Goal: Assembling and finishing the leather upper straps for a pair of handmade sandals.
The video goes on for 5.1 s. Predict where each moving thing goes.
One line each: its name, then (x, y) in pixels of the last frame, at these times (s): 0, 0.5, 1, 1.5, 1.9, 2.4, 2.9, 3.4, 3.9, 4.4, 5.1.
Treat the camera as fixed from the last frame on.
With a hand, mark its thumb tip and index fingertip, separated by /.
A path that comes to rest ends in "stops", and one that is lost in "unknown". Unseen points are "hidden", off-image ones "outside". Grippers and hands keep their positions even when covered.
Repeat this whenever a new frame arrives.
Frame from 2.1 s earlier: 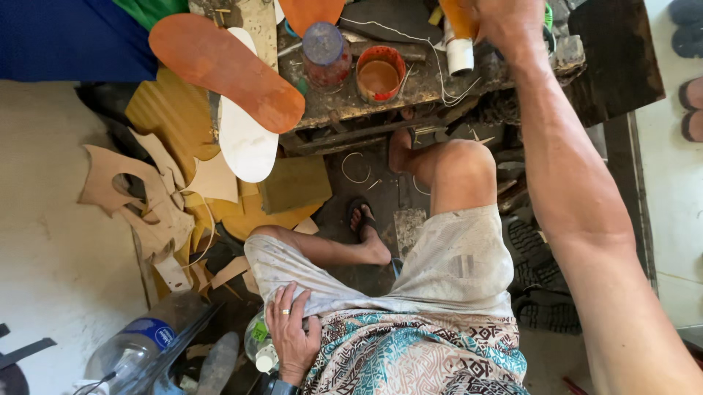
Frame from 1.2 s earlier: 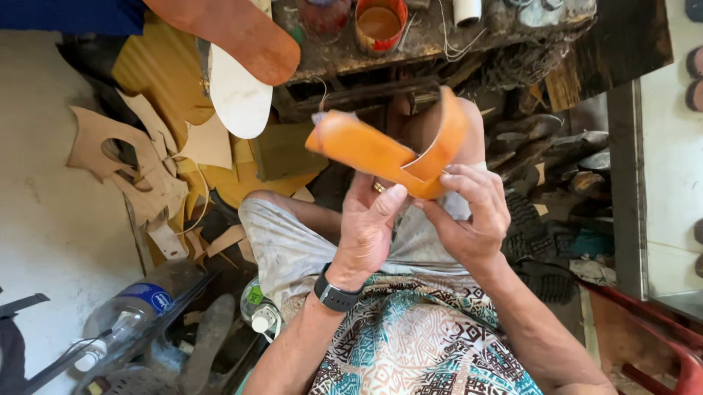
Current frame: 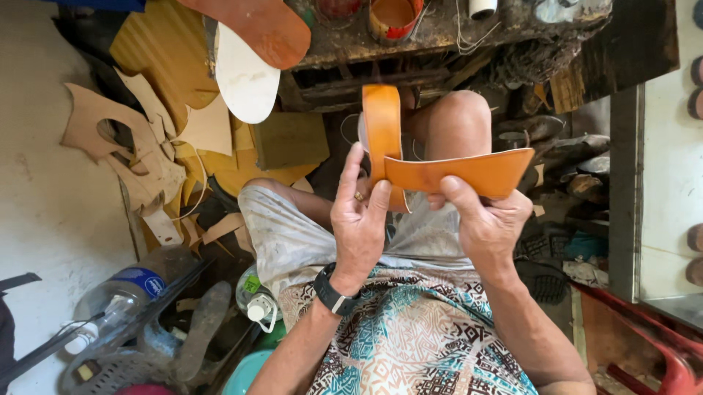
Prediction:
orange leather strap with slit: (383, 143) (389, 140) (397, 143) (387, 152) (399, 173) (409, 166) (403, 173) (419, 169) (425, 171) (427, 175) (429, 177)
plain orange leather strap: (456, 174) (440, 159) (438, 180) (422, 182) (423, 217) (425, 208) (425, 207) (441, 205) (438, 205) (431, 207) (450, 223)
left hand: (386, 185)/(358, 147) (384, 184)/(364, 152) (381, 183)/(376, 173) (374, 178)/(375, 169) (385, 191)/(388, 182) (400, 194)/(400, 190) (395, 193)/(395, 186) (415, 195)/(413, 188) (417, 191)/(418, 186) (416, 196)/(418, 191) (418, 208)/(414, 175)
right hand: (445, 180)/(444, 180) (463, 197)/(486, 131) (456, 214)/(467, 172) (440, 203)/(445, 195) (447, 217)/(446, 218) (445, 217)/(442, 210) (436, 218)/(438, 208) (426, 223)/(437, 181) (429, 213)/(440, 215) (426, 220)/(444, 213) (424, 214)/(426, 205)

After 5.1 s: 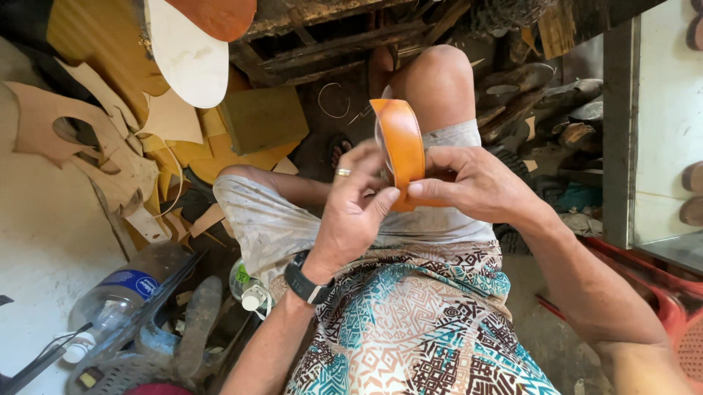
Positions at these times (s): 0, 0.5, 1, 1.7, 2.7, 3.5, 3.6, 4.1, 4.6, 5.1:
orange leather strap with slit: (404, 151) (411, 156) (364, 159) (393, 167) (455, 149) (450, 163) (489, 152) (454, 164) (419, 157) (444, 181)
plain orange leather strap: (432, 200) (447, 195) (416, 150) (398, 203) (422, 189) (423, 211) (399, 199) (350, 164) (331, 175) (351, 164)
left hand: (395, 188)/(388, 151) (414, 200)/(400, 195) (396, 194)/(381, 194) (389, 200)/(400, 176) (421, 185)/(417, 185) (416, 204)/(418, 205) (388, 198)/(390, 198) (323, 181)/(345, 177) (337, 211)/(321, 157) (352, 196)/(359, 171)
right hand: (402, 193)/(405, 182) (423, 176)/(422, 183) (409, 226)/(404, 203) (453, 198)/(455, 202) (460, 136)/(460, 143) (474, 153)/(460, 163) (509, 138)/(499, 146) (459, 158)/(469, 153) (435, 178)/(445, 159) outside

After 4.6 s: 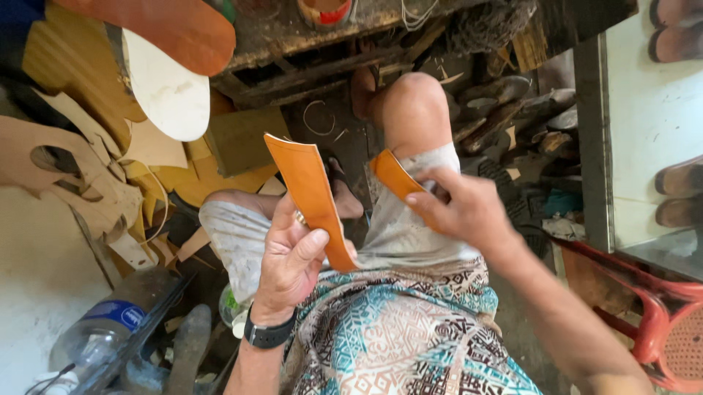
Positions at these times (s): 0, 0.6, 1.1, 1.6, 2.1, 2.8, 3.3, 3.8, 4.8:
orange leather strap with slit: (400, 179) (425, 202) stops
plain orange leather strap: (313, 203) (332, 192) (322, 202) (313, 200) (330, 202) (342, 215) (332, 203) (322, 186) (311, 179)
yellow dye-stained sponge: hidden hidden hidden hidden (335, 188) (406, 85) (345, 158) (354, 271) (371, 224)
left hand: (321, 238)/(302, 185) (334, 224)/(340, 199) (315, 212)/(319, 177) (302, 186)/(307, 156) (321, 191)/(331, 160) (331, 203)/(345, 171) (323, 187)/(335, 158) (308, 172)/(319, 141) (297, 166)/(306, 131)
right hand: (416, 199)/(424, 179) (523, 14)/(530, 12) unknown

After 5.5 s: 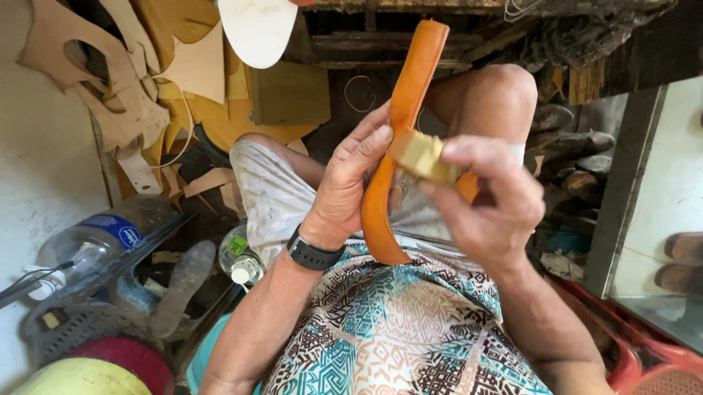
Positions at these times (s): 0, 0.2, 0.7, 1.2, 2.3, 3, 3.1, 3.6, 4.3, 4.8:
plain orange leather strap: (395, 148) (388, 145) (369, 129) (393, 216) (376, 176) (379, 176) (377, 175) (382, 181) (368, 166) (348, 157)
yellow dye-stained sponge: (424, 156) (408, 224) (408, 265) (493, 163) (476, 106) (447, 117) (427, 135) (466, 92) (398, 254) (400, 232)
left hand: (386, 133)/(397, 102) (378, 130)/(388, 101) (353, 104)/(350, 73) (291, 153)/(349, 209) (370, 160)/(389, 152) (376, 163)/(391, 159) (376, 162)/(388, 157) (382, 166)/(396, 160) (368, 139)/(383, 140) (346, 120)/(364, 128)
right hand: (424, 183)/(450, 158) (417, 245)/(426, 219) (421, 273)/(422, 239) (509, 177)/(502, 139) (489, 127)/(512, 89) (447, 141)/(479, 120) (426, 159)/(450, 140) (460, 106)/(494, 87) (404, 267)/(414, 233) (408, 249)/(419, 222)

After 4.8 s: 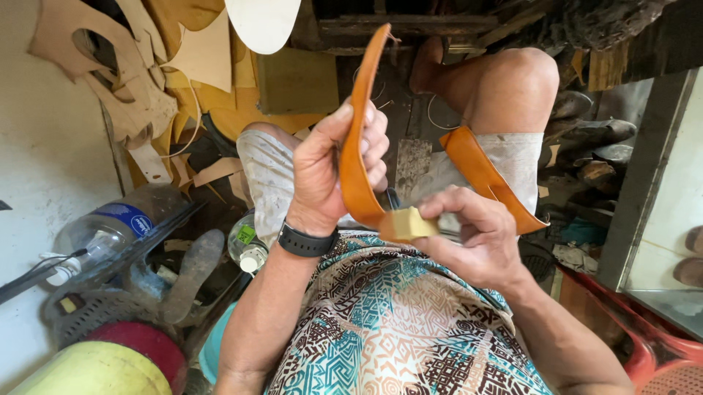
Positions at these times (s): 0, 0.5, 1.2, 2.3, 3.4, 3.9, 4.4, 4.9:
plain orange leather strap: (353, 148) (333, 146) (302, 156) (337, 157) (295, 49) outside outside outside
yellow dye-stained sponge: (406, 225) (400, 202) (419, 198) (408, 101) (595, 107) (643, 129) (627, 162) (606, 159)
left hand: (350, 110)/(370, 117) (327, 100)/(344, 109) (298, 98)/(310, 115) (334, 118)/(355, 128) (277, 55)/(279, 24) outside unknown
right hand: (414, 243)/(427, 215) (411, 219)/(418, 190) (430, 211)/(428, 186) (417, 131)/(455, 91) (594, 124)/(620, 110) (637, 148)/(659, 135) (624, 179)/(642, 169) (607, 176)/(623, 167)

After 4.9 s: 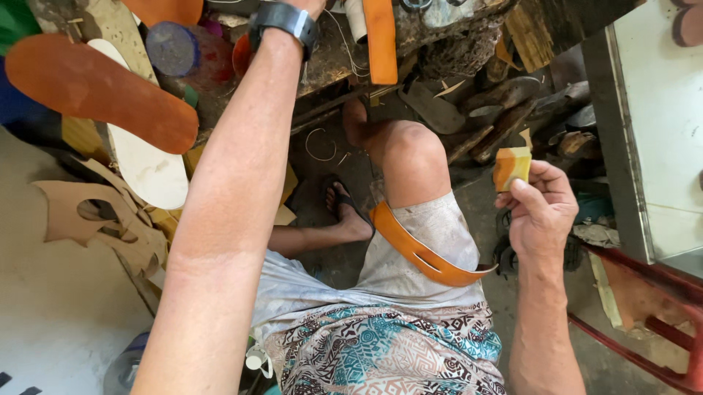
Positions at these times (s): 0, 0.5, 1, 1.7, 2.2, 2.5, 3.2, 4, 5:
orange leather strap with slit: (423, 253) (423, 253) (431, 264) (367, 239) (364, 248) (373, 244) (373, 235) (367, 235) (367, 245)
yellow dye-stained sponge: (512, 168) (517, 167) (505, 172) (436, 235) (408, 222) (426, 198) (445, 186) (425, 196) (396, 235)
left hand: (385, 1)/(392, 7) (391, 84)/(391, 92) (409, 266)/(410, 242) (362, 247)/(374, 257) (358, 243)/(371, 263) (366, 248)/(380, 268) (368, 225)/(373, 235) stops
right hand: (518, 184)/(530, 169) (523, 182)/(533, 165) (513, 189)/(521, 170) (445, 256)/(463, 226) (412, 223)/(425, 210) (424, 206)/(445, 188) (444, 192)/(464, 176) (429, 208)/(440, 198) (397, 254)/(420, 225)

